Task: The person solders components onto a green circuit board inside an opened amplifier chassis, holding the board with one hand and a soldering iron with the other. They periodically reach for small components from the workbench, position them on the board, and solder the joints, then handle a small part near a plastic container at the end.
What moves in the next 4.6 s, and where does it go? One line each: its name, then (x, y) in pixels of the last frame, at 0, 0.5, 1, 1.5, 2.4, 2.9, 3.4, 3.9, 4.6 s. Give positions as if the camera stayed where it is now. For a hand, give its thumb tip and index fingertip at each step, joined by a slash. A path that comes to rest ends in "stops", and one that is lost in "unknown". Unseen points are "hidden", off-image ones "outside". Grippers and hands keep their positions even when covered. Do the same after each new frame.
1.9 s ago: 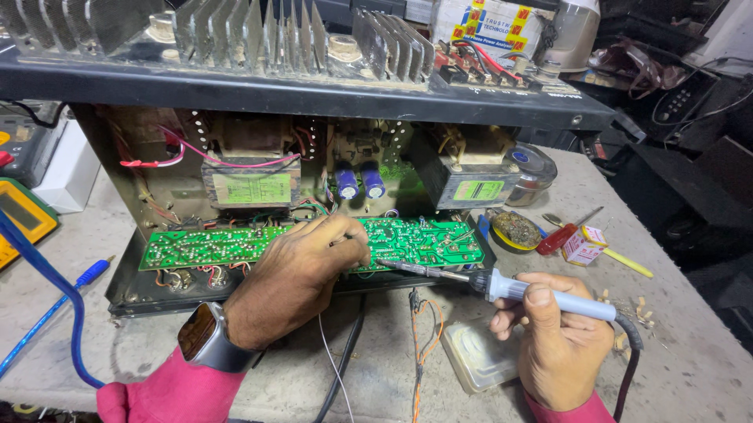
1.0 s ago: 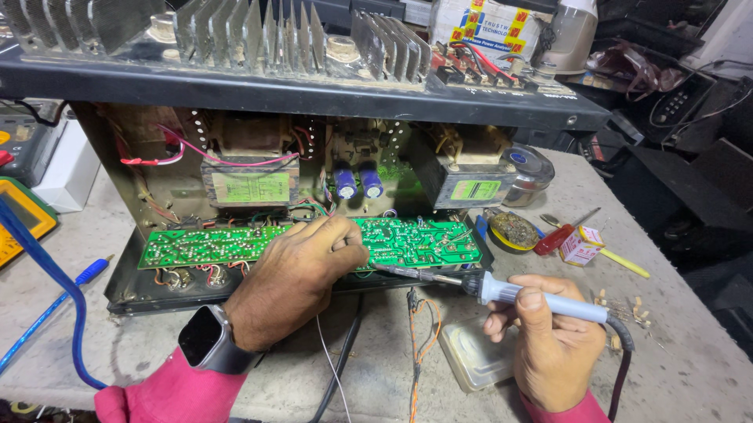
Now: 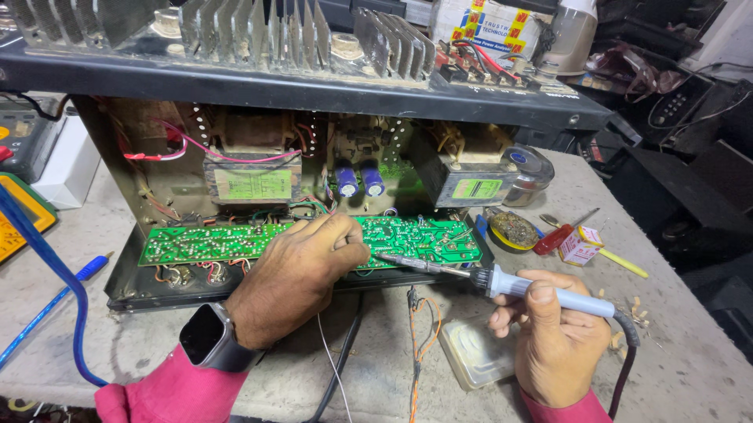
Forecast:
soldering iron with pale blue handle: (504, 283) (512, 282) (513, 283) (515, 287) (520, 288) (523, 288) (521, 288) stops
left hand: (330, 272)/(359, 260) (329, 272)/(358, 258) (330, 273)/(360, 258) (369, 299)/(364, 211) (374, 314)/(367, 202) (385, 320)/(371, 205) (386, 318)/(374, 205) (386, 313)/(370, 201) (381, 312)/(367, 204)
right hand: (543, 287)/(527, 276) (554, 286)/(537, 278) (557, 289)/(539, 280) (561, 294)/(541, 281) (568, 297)/(548, 284) (571, 297)/(551, 283) (568, 298)/(550, 284) (559, 298)/(544, 284) (560, 298)/(543, 283)

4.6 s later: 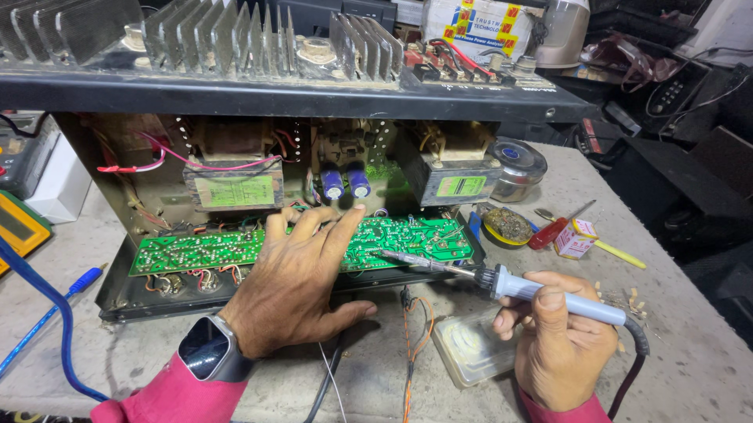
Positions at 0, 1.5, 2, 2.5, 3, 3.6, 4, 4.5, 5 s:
soldering iron with pale blue handle: (509, 284) outside outside hidden hidden hidden hidden hidden hidden
tiny component with thin wire lead: hidden hidden hidden hidden hidden (554, 331) (426, 387) (408, 366) (403, 368)
right hand: (552, 291)/(536, 277) outside outside (672, 344)/(684, 336) (663, 327)/(672, 329) (577, 341)/(586, 319) (438, 380)/(445, 358) (422, 370)/(436, 357) (405, 389)/(413, 348)

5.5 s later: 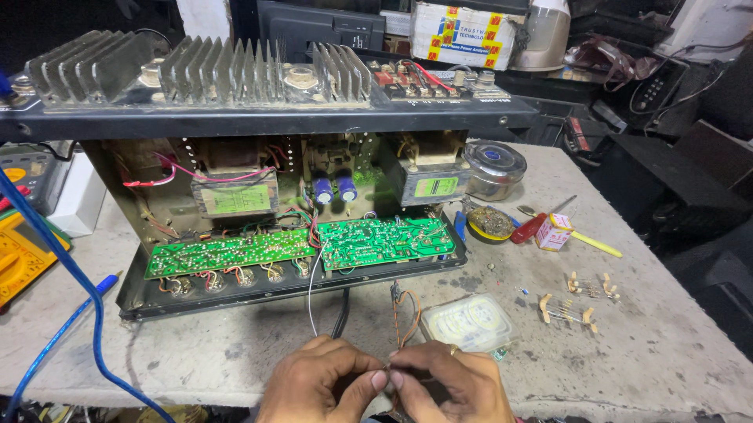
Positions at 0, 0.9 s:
left hand: (379, 379)/(376, 366) (339, 296)/(337, 288)
right hand: (401, 376)/(401, 359) (439, 345)/(441, 335)

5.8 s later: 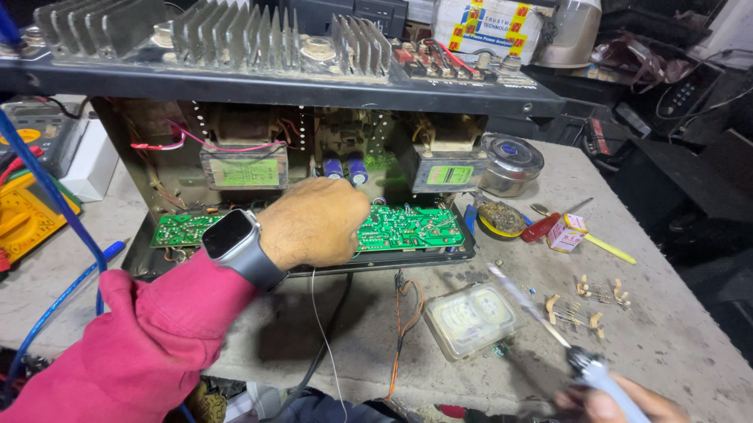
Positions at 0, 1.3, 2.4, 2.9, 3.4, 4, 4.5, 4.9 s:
soldering iron with pale blue handle: (597, 376) (466, 294) (469, 293) (470, 291) (466, 293) (460, 304) (453, 305) (449, 306)
left hand: (343, 236)/(338, 228) (343, 234)/(348, 226) (345, 234)/(345, 224) (338, 235)/(333, 236) (340, 242)/(345, 225) (339, 240)/(370, 190) (348, 229)/(368, 178) (344, 228)/(363, 166)
right hand: (551, 372)/(548, 367) (471, 302)/(475, 297) (476, 302)/(481, 294) (476, 301)/(480, 293) (472, 303)/(477, 293) (467, 312)/(474, 304) (461, 315)/(469, 306) (456, 316)/(465, 305)

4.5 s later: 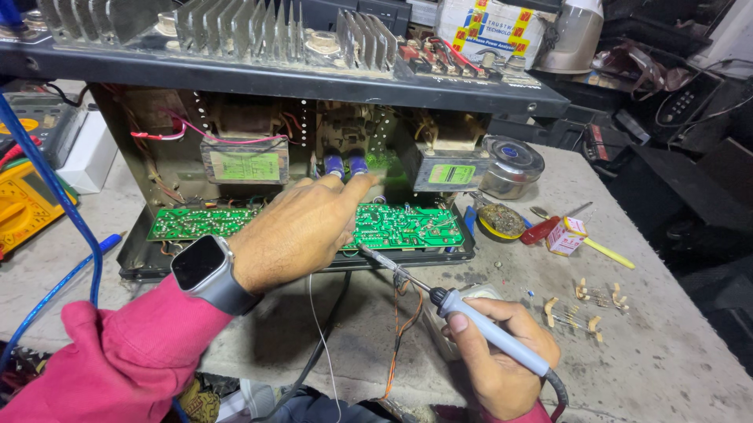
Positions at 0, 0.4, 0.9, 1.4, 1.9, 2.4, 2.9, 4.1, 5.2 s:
soldering iron with pale blue handle: (452, 305) (447, 306) (445, 303) (447, 302) (447, 302) (444, 302) (441, 305) (499, 307) (633, 341)
left hand: (348, 227)/(370, 176) (344, 226)/(365, 165) (343, 231)/(368, 172) (345, 228)/(365, 184) (347, 229)/(360, 197) (349, 228)/(359, 197) (352, 226)/(359, 195) (349, 228)/(362, 194) (345, 267)/(340, 183)
right hand: (460, 316)/(467, 307) (454, 317)/(464, 306) (453, 314)/(461, 303) (455, 314)/(462, 303) (455, 314)/(462, 305) (451, 313)/(458, 304) (446, 318)/(457, 303) (516, 326)/(520, 309) (645, 358)/(643, 357)

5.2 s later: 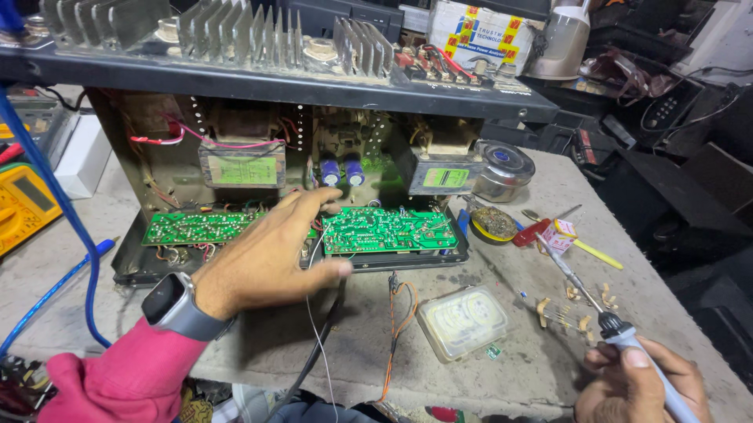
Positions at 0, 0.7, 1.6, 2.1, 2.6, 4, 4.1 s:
soldering iron with pale blue handle: (622, 340) (628, 347) (629, 351) (633, 353) (631, 355) (622, 371) (623, 371)
left hand: (341, 270)/(336, 187) (354, 302)/(346, 180) (359, 293)/(348, 184) (361, 296)/(351, 186) (367, 297)/(350, 192) (360, 300)/(344, 191) (361, 301)/(346, 189)
right hand: (634, 356)/(632, 355) (639, 365)/(638, 361) (639, 370)/(636, 365) (649, 372)/(645, 369) (648, 376)/(643, 371) (635, 395)/(634, 388) (636, 396)/(634, 388)

